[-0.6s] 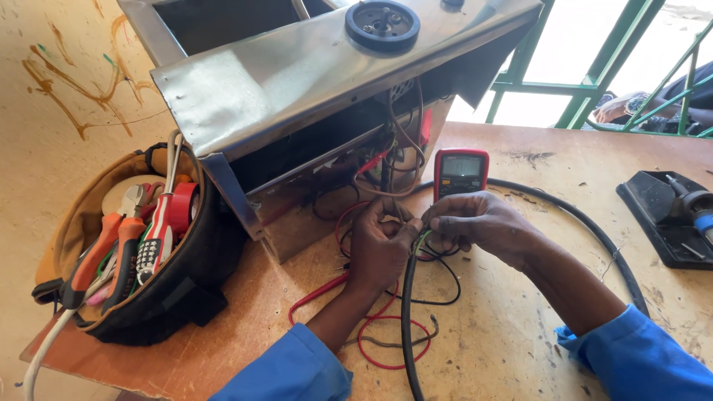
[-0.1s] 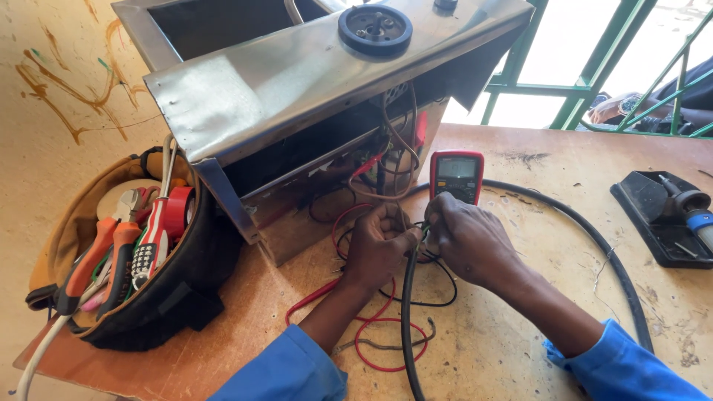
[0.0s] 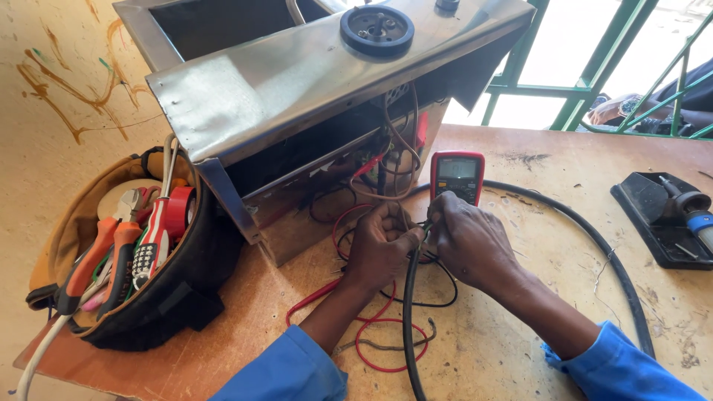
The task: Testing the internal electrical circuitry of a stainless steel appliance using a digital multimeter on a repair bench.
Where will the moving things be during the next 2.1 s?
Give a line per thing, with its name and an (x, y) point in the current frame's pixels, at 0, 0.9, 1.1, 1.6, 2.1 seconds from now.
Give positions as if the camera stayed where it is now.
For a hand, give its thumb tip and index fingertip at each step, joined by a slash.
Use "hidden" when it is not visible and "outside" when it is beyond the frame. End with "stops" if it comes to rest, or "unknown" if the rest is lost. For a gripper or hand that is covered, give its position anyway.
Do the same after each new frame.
thick black power cable with stripped wire ends: (411, 271) (411, 273) (411, 277) (409, 295) (414, 285)
right hand: (437, 220)/(436, 218) (431, 225)/(414, 223) (428, 223)/(421, 227) (428, 226)/(429, 221) (446, 200)/(451, 200)

